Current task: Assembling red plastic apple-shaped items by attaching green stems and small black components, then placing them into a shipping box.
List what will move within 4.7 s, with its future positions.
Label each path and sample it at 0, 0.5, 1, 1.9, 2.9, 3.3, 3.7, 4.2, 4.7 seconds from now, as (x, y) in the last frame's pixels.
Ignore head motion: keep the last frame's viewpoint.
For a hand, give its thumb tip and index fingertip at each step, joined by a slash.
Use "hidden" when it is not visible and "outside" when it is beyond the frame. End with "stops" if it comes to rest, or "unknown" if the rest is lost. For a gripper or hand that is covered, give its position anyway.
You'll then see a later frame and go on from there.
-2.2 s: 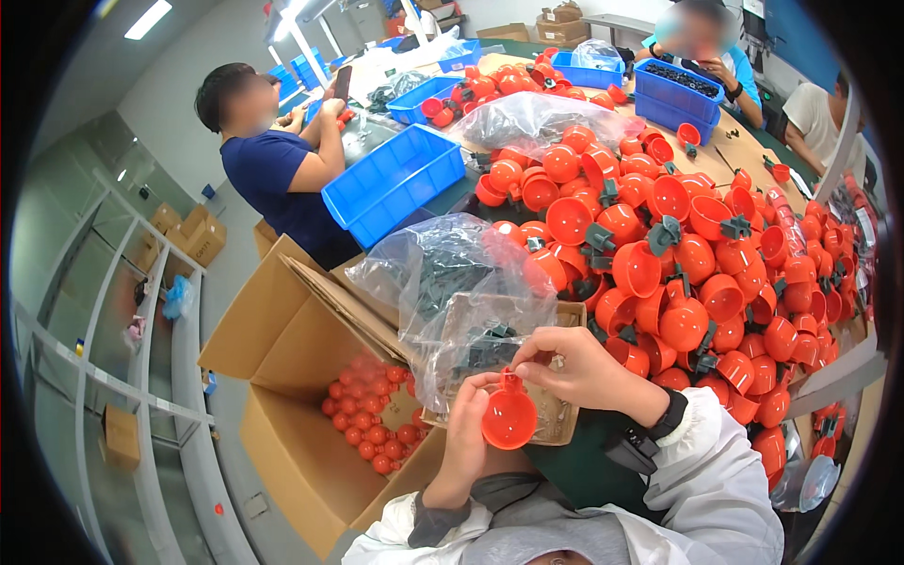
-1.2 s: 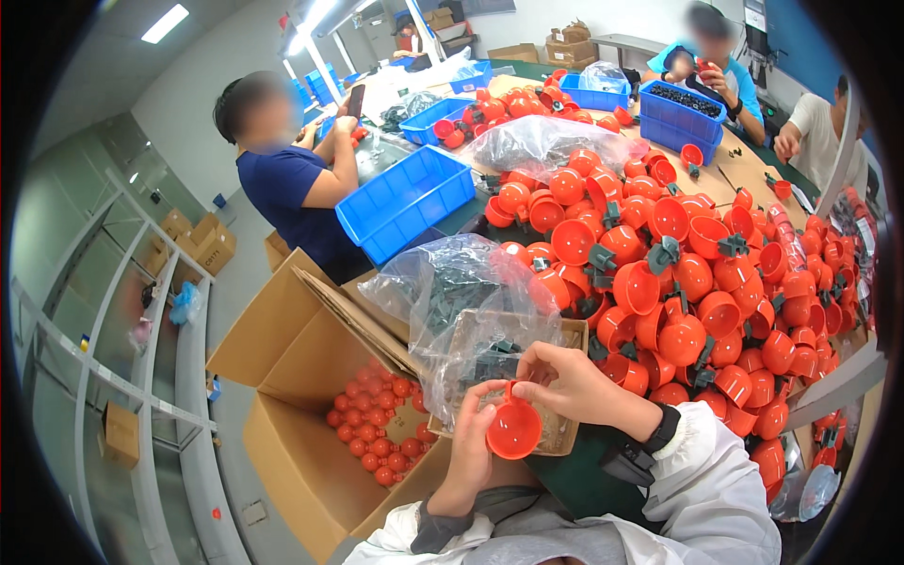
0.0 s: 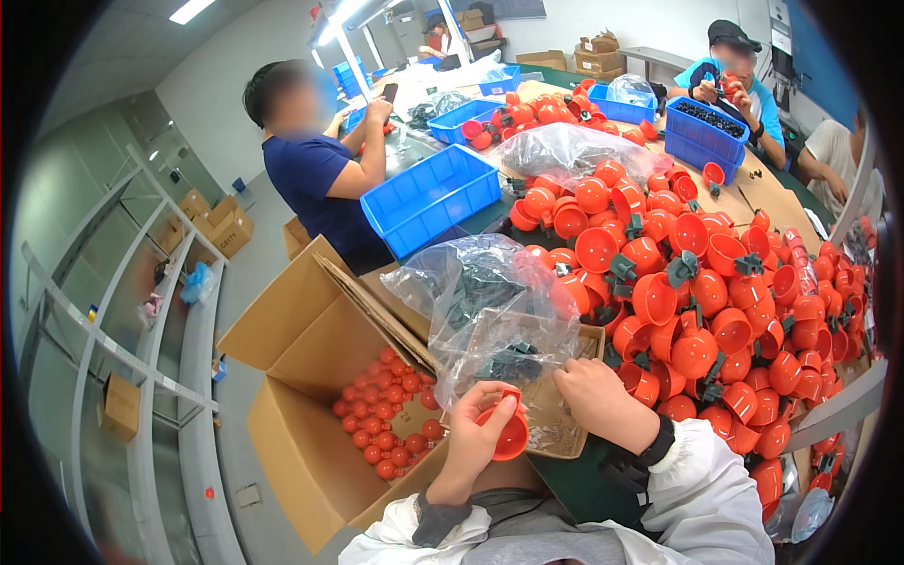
red plastic cup: (507, 432) (518, 430) (510, 419) (497, 412) (521, 409) (513, 408) (507, 409) (509, 407) (520, 422)
dark green plastic clip: hidden hidden hidden hidden hidden hidden (530, 350) (571, 355) (551, 382)
left hand: (510, 400)/(511, 389) (523, 396)/(528, 384) (499, 381)/(515, 376) (469, 378)/(491, 368) (506, 385)/(525, 369) (496, 387)/(516, 361) (490, 387)/(512, 363) (490, 382)/(522, 369) (504, 399)/(535, 387)
right hand: (571, 396)/(567, 386) (579, 390)/(574, 376) (566, 389)/(561, 373) (556, 394)/(548, 386) (538, 382)/(538, 375) (521, 346)/(526, 337) (528, 362)/(526, 339) (571, 368)/(563, 340) (562, 399)/(537, 366)

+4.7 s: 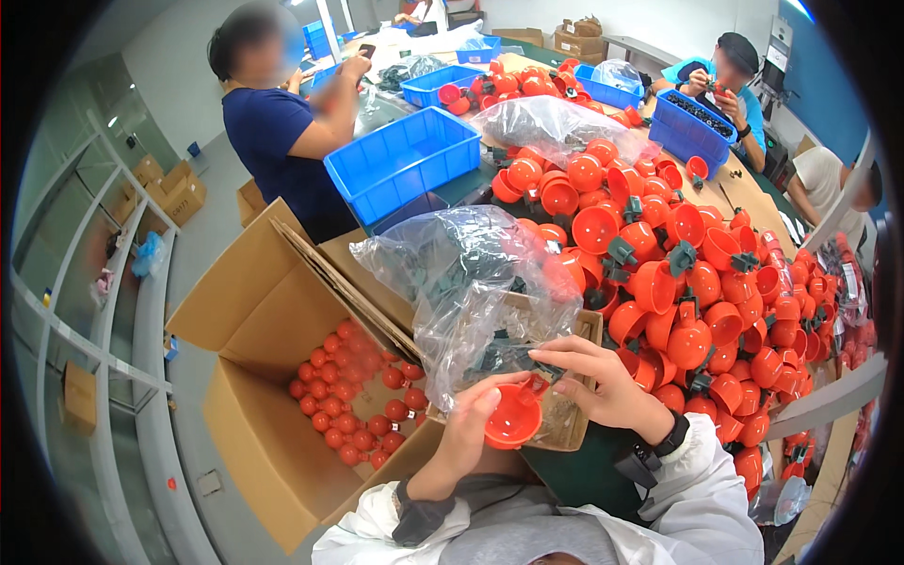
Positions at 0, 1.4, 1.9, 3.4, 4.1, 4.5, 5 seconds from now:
red plastic cup: (513, 414) (509, 411) (498, 401) hidden hidden hidden hidden
dark green plastic clip: (548, 371) (550, 399) (542, 405) hidden hidden hidden hidden
red plastic cup: hidden hidden hidden hidden (332, 387) (492, 435) (512, 436)
left hand: (496, 390)/(525, 375) (492, 379)/(513, 373) (526, 402)/(498, 388) (398, 427)/(379, 416) (302, 382)/(322, 362) (465, 419)/(489, 395) (489, 412)/(518, 402)
right hand: (558, 389)/(535, 354) (547, 415)/(521, 390) (542, 420)/(518, 385) (533, 406)/(533, 392) (538, 378)/(530, 373) (546, 381)/(536, 374) (534, 408)/(528, 398)

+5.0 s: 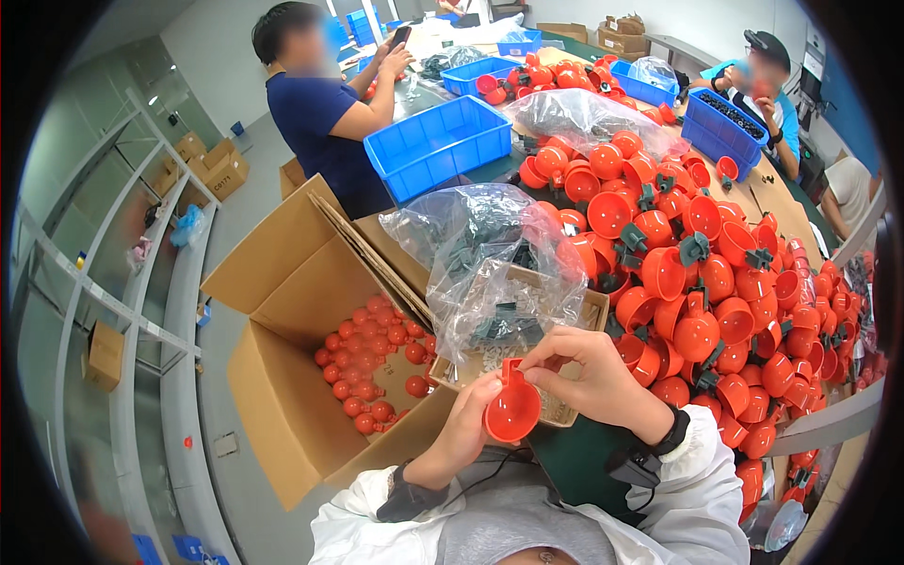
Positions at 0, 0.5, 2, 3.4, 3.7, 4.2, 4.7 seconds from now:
red plastic cup: (511, 408) (515, 409) (523, 411) (520, 370) (522, 372) (524, 374) (469, 364)
left hand: (491, 380)/(523, 376) (500, 380)/(522, 374) (510, 384)/(532, 378) outside outside outside/(504, 563) (463, 366)/(472, 340)
right hand: (531, 378)/(527, 367) (533, 379)/(529, 368) (534, 372)/(538, 359) (546, 349)/(560, 343) (546, 349)/(560, 343) (550, 344)/(559, 337) (538, 364)/(535, 358)

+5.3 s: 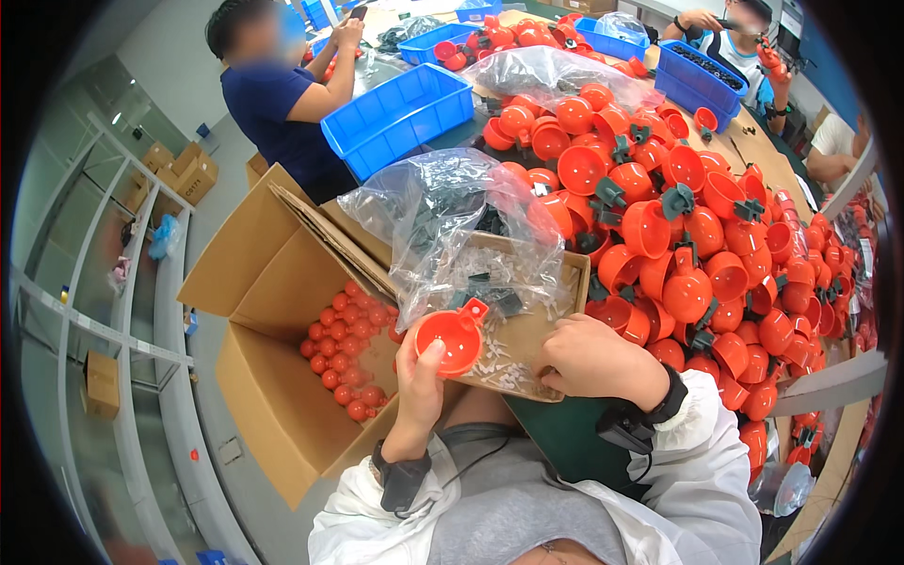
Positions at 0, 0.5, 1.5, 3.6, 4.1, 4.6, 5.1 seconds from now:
left hand: (436, 341)/(445, 315) (437, 344)/(444, 315) (452, 342)/(462, 319) (447, 340)/(459, 314) (449, 338)/(459, 311) (445, 338)/(459, 311) (437, 347)/(463, 323)
right hand: (551, 377)/(546, 374) (512, 335)/(508, 328) (499, 312)/(486, 302) (491, 241)/(483, 231) (490, 218)/(480, 203) (474, 247)/(478, 222) (536, 312)/(525, 277)

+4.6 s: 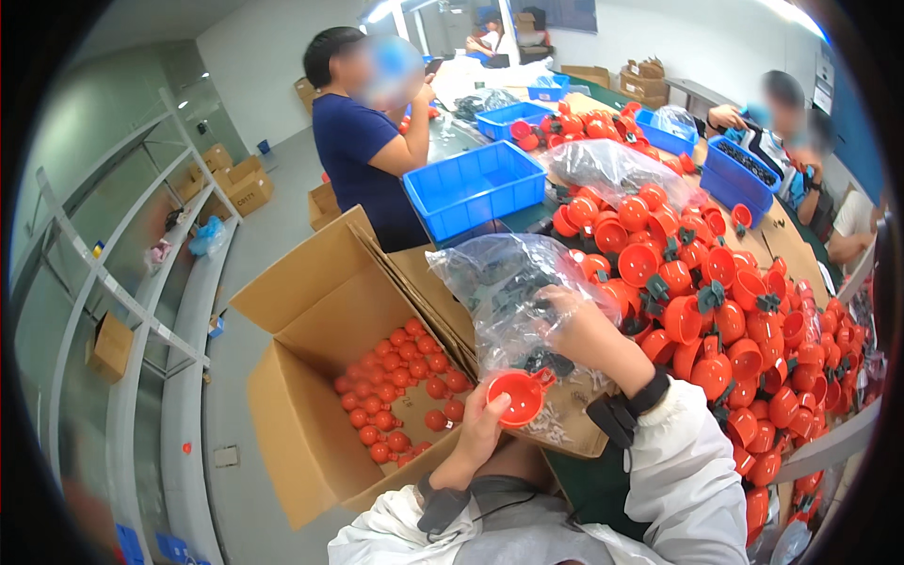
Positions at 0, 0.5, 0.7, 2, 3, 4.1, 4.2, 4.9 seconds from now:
dark green plastic clip: hidden (582, 368) (583, 367) (578, 376) (575, 379) (559, 395) (564, 394) (567, 390)
left hand: (504, 395)/(517, 373) (499, 400)/(520, 384) (501, 404)/(519, 384) (514, 386)/(540, 375) (513, 384)/(540, 374) (502, 377)/(529, 373) (505, 373)/(535, 373) (548, 393)/(526, 368)
right hand: (540, 320)/(545, 299) (587, 379)/(581, 350) (592, 371)/(576, 350) (583, 397)/(564, 363) (579, 399)/(564, 364) (558, 414)/(543, 379) (555, 415)/(543, 382) (561, 407)/(552, 375)

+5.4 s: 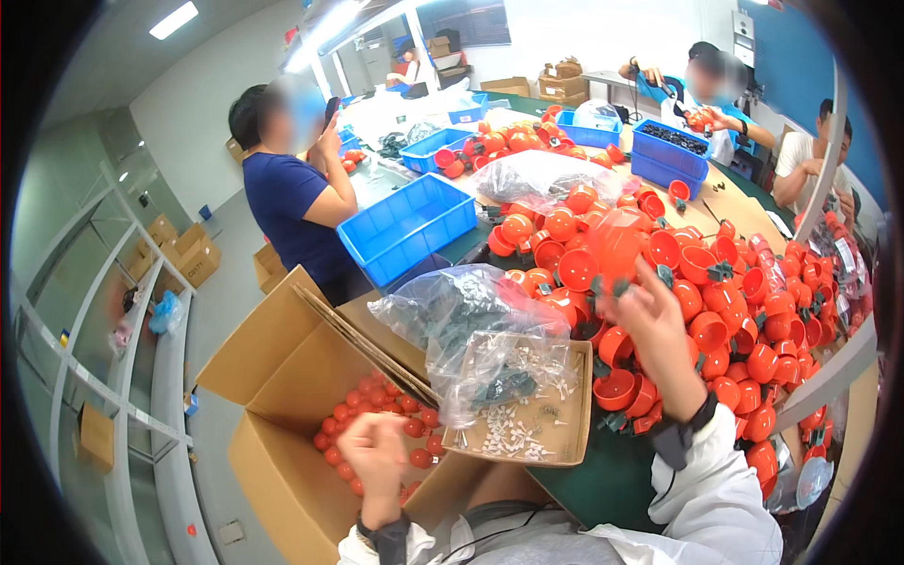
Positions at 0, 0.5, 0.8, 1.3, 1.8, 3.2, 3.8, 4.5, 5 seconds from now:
red plastic cup: hidden hidden hidden hidden (304, 418) (487, 455) (496, 465) (498, 464) (477, 477)
left hand: (385, 416)/(396, 424) (386, 453)/(384, 453) (398, 442)/(396, 443) (373, 456)/(369, 461) (287, 421)/(298, 414) (461, 429)/(482, 421) (476, 438)/(496, 432) (482, 443)/(498, 433) (470, 444)/(480, 445)
right hand: (618, 306)/(620, 278) outside (609, 534)/(538, 525) (566, 498)/(495, 496) (590, 465)/(563, 470) (524, 420)/(519, 414) (510, 426)/(505, 419) (510, 432)/(500, 420) (512, 419)/(499, 405)

